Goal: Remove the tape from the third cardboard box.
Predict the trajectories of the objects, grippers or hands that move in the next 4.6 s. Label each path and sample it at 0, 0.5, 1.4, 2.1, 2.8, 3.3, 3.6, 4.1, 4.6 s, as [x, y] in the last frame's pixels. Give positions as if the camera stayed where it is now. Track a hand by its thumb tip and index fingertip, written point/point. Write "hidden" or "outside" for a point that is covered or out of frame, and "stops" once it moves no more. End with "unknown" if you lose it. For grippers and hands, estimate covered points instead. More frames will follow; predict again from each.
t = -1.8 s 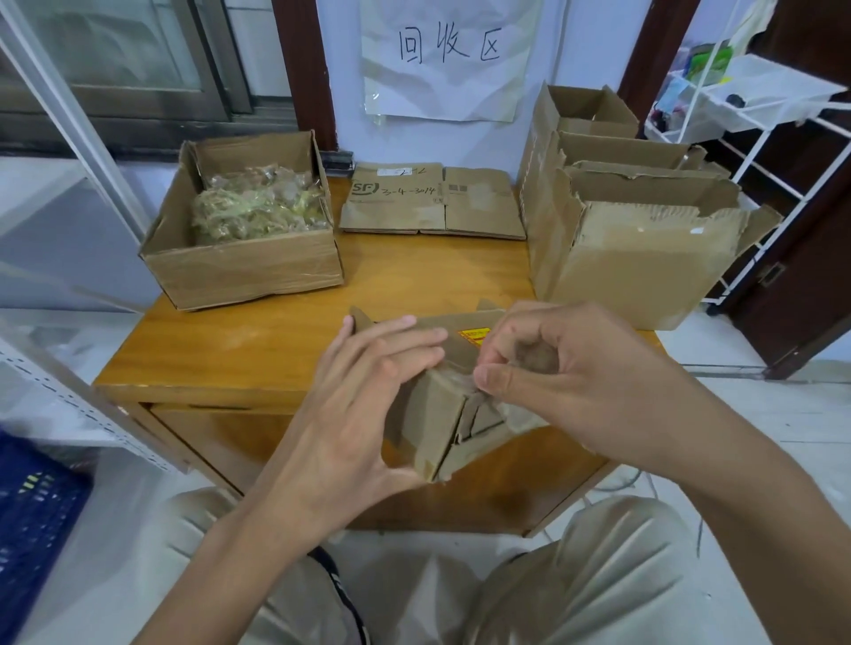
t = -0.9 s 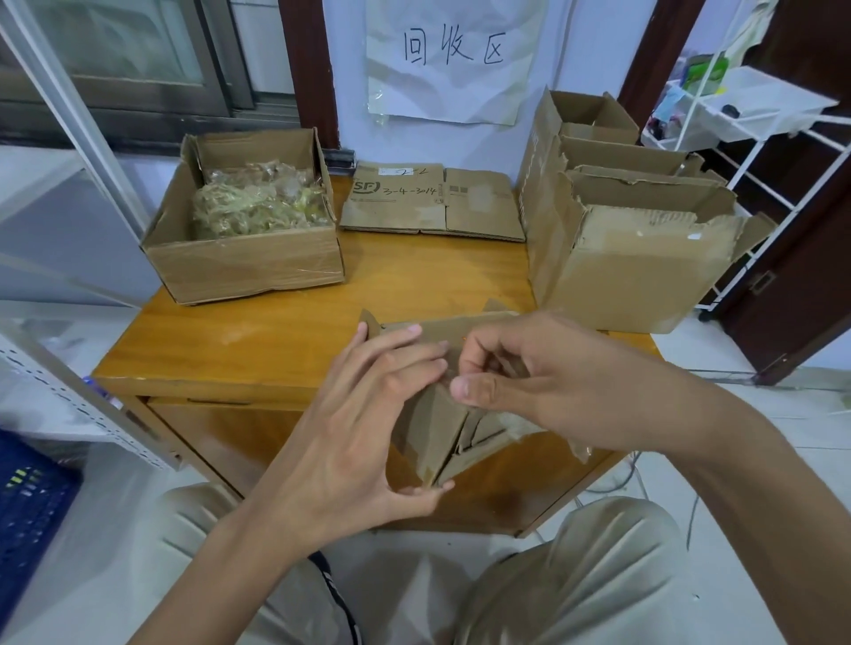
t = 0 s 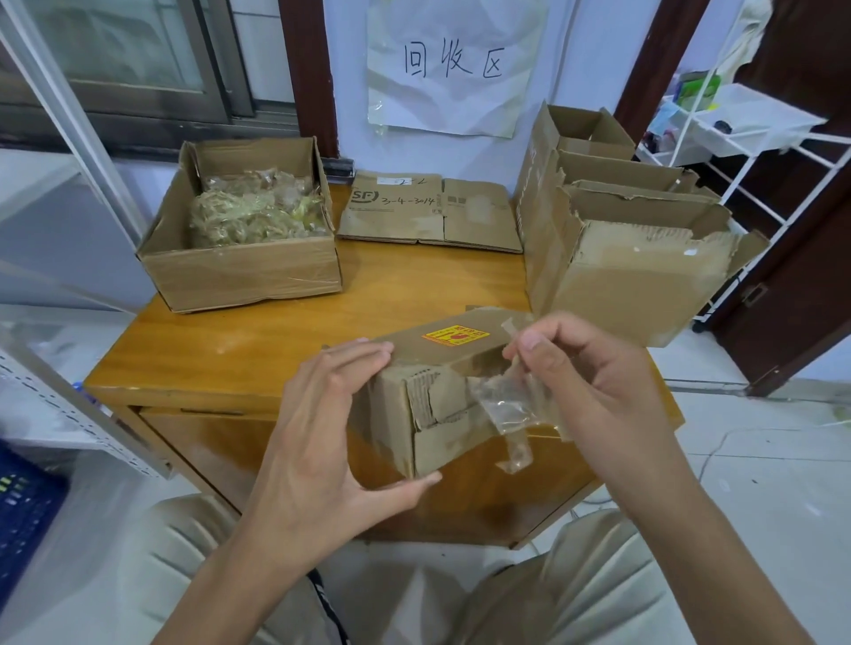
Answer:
small cardboard box with yellow sticker: [439, 383] [435, 386] [437, 362] [424, 330] [424, 309] [446, 309] [452, 317] [450, 324] [436, 317]
clear packing tape: [512, 403] [504, 459] [497, 383] [474, 298] [417, 226] [453, 206] [474, 221] [458, 222] [463, 196]
left hand: [442, 472]/[385, 349] [444, 495]/[419, 387] [447, 443]/[428, 320] [444, 423]/[388, 326] [442, 296]/[397, 290] [432, 231]/[431, 230] [460, 244]/[457, 228] [438, 254]/[457, 239] [441, 202]/[449, 201]
right hand: [524, 333]/[512, 368] [463, 407]/[480, 382] [502, 393]/[496, 413] [507, 283]/[505, 290] [442, 197]/[441, 202] [459, 199]/[453, 197] [505, 213]/[460, 237] [465, 267]/[474, 268] [478, 186]/[465, 182]

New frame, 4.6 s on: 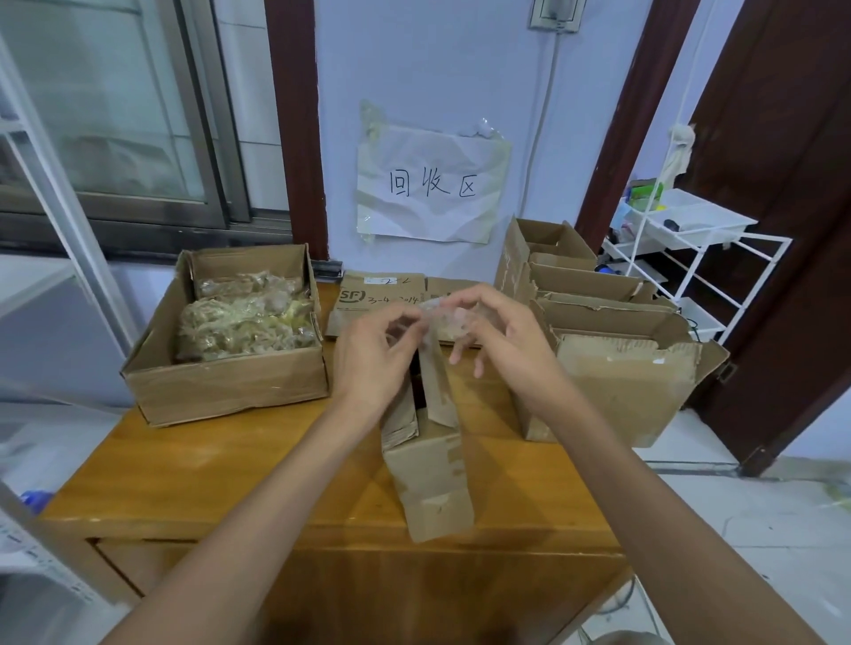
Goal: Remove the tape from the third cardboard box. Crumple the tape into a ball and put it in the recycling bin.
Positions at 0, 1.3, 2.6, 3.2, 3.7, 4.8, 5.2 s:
small cardboard box with yellow sticker: [423, 428] [444, 379] stops
clear packing tape: [445, 319] [327, 391] [423, 520] [383, 504] [386, 507] [385, 510] [374, 498]
left hand: [425, 322]/[433, 322] [299, 340]/[304, 305] [398, 559]/[396, 498] [366, 493]/[370, 515] [371, 505]/[353, 468] [375, 503]/[378, 506] [368, 502]/[369, 482]
right hand: [459, 313]/[448, 307] [363, 419]/[351, 451] [418, 506]/[407, 510] [407, 501]/[367, 507] [383, 519]/[399, 470] [389, 522]/[382, 472] [374, 483]/[371, 494]

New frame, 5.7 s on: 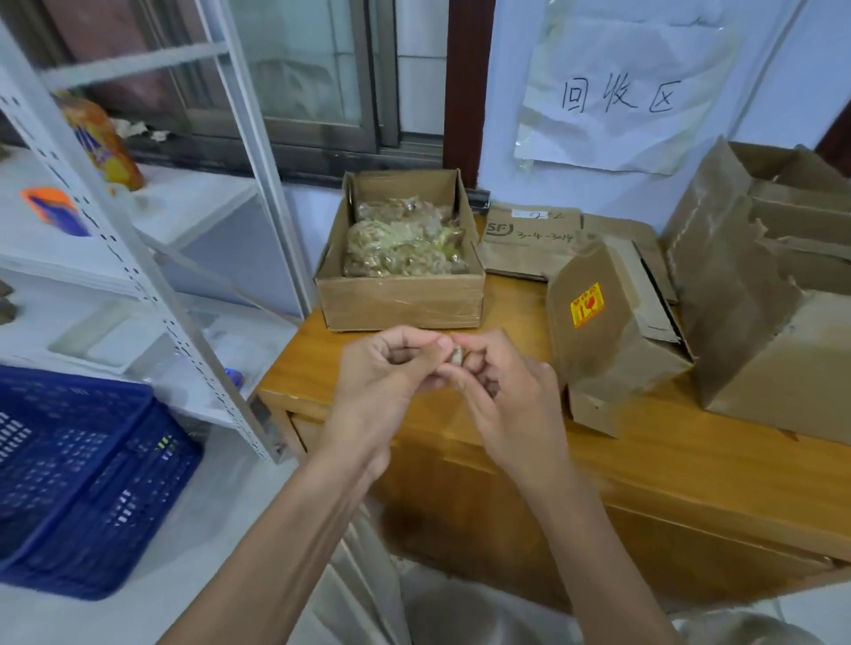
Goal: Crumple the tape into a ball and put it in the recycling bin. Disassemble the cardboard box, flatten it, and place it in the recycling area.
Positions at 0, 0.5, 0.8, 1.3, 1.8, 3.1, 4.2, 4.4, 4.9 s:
small cardboard box with yellow sticker: [616, 328] [616, 328] [616, 328] [602, 336] [591, 386] [636, 401] [646, 294] [621, 304] [581, 333]
clear packing tape: [455, 355] [388, 259] hidden hidden hidden hidden hidden hidden hidden
left hand: [446, 343]/[448, 349] [365, 263]/[372, 240] [345, 248]/[347, 216] [466, 258]/[479, 237] [585, 300]/[572, 317] [708, 493]/[665, 458] [530, 309]/[612, 373] [539, 293]/[574, 318] [584, 409]/[510, 301]
right hand: [444, 362]/[454, 341] [404, 263]/[401, 258] [413, 239]/[391, 222] [565, 252]/[573, 231] [634, 358]/[629, 335] [611, 275]/[638, 286] outside outside/[850, 245] [725, 329]/[675, 309]

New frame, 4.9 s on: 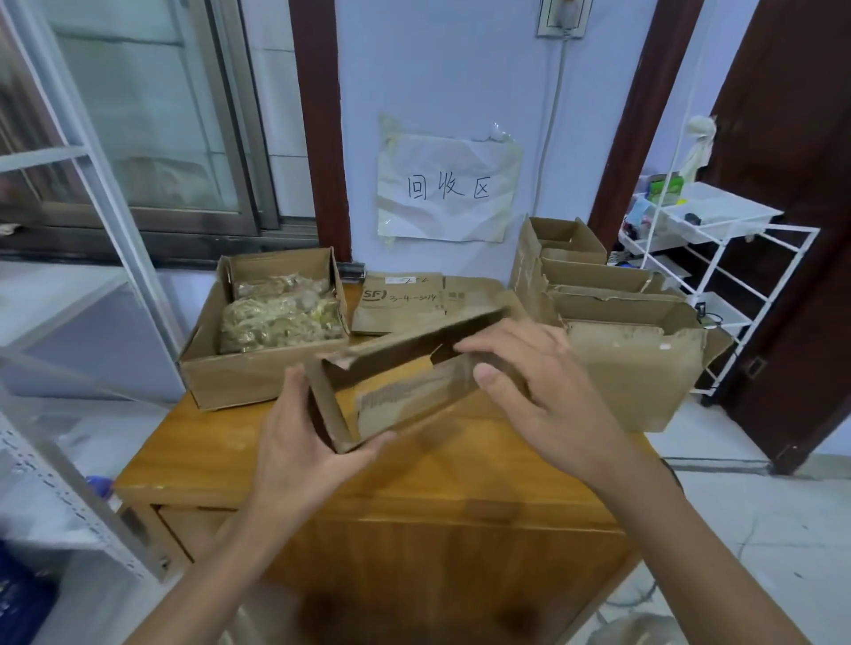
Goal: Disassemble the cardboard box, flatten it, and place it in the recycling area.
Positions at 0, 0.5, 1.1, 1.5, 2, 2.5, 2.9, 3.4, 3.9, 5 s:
small cardboard box with yellow sticker: [412, 379] [407, 402] [383, 426] [418, 444] [423, 453] [412, 431] [427, 242] [431, 299] [431, 295] [432, 286]
left hand: [404, 441]/[342, 361] [397, 462]/[343, 377] [303, 439]/[333, 412] [371, 436]/[338, 409] [404, 454]/[392, 408] [369, 424]/[352, 376] [419, 242]/[382, 205] [431, 310]/[405, 291] [434, 301]/[408, 286] [423, 296]/[426, 290]
right hand: [483, 361]/[459, 351] [463, 368]/[442, 371] [468, 398]/[478, 369] [474, 422]/[508, 403] [456, 437]/[470, 403] [443, 426]/[458, 393] [449, 246]/[462, 230] [450, 304]/[453, 301] [450, 294]/[454, 282] [454, 293]/[459, 280]

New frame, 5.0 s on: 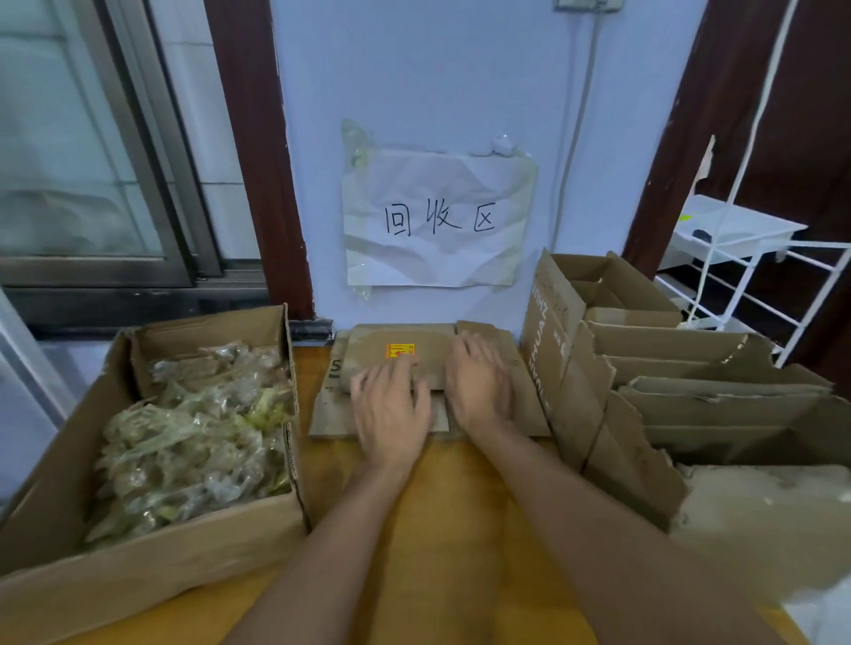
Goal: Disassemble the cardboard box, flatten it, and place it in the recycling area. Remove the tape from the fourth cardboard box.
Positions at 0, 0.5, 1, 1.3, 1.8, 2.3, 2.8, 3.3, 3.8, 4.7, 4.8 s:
plain cardboard box marked 61: [745, 499] [745, 499] [745, 499] [602, 595] [528, 618] outside outside outside outside outside outside
left hand: [415, 379]/[418, 367] [593, 469]/[559, 417] [617, 545]/[665, 527] [508, 607]/[475, 607] outside unknown
right hand: [456, 362]/[461, 341] [672, 394]/[668, 309] outside outside outside/[817, 628] unknown

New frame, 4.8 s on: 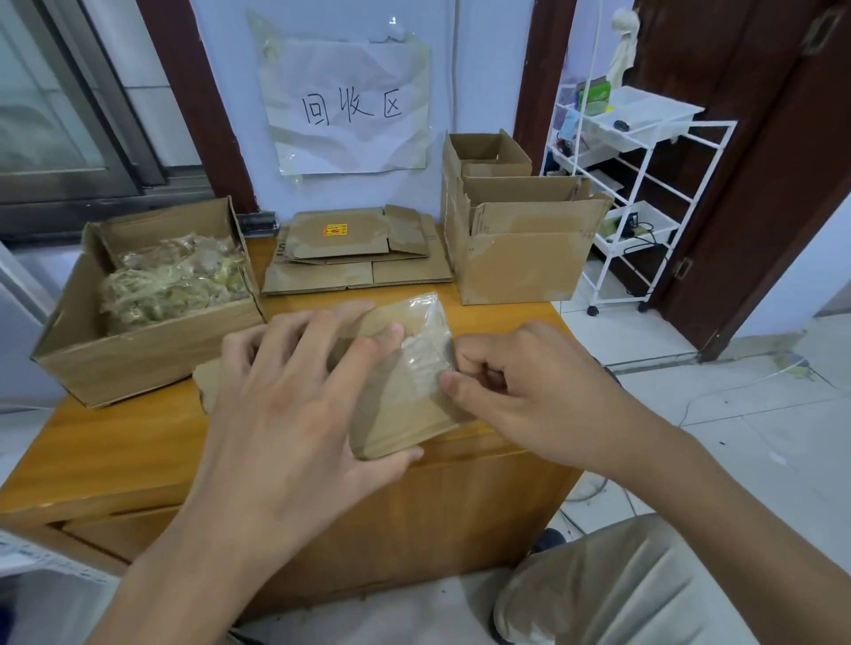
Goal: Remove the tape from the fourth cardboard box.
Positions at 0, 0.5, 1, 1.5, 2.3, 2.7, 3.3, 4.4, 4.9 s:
plain cardboard box marked 61: [375, 379] [379, 370] [382, 368] [386, 398] outside outside outside outside outside
left hand: [414, 461]/[379, 342] [425, 447]/[391, 330] [425, 448]/[387, 330] [438, 490]/[377, 350] [406, 539]/[390, 538] [380, 516]/[346, 542] [375, 519]/[358, 506] [371, 526]/[355, 561] [371, 557]/[364, 577]
right hand: [442, 372]/[495, 397] [450, 352]/[503, 393] [467, 326]/[499, 374] [465, 330]/[508, 371] [416, 543]/[477, 552] [389, 509]/[418, 516] [392, 500]/[424, 509] [407, 507]/[439, 519] [405, 529]/[439, 531]

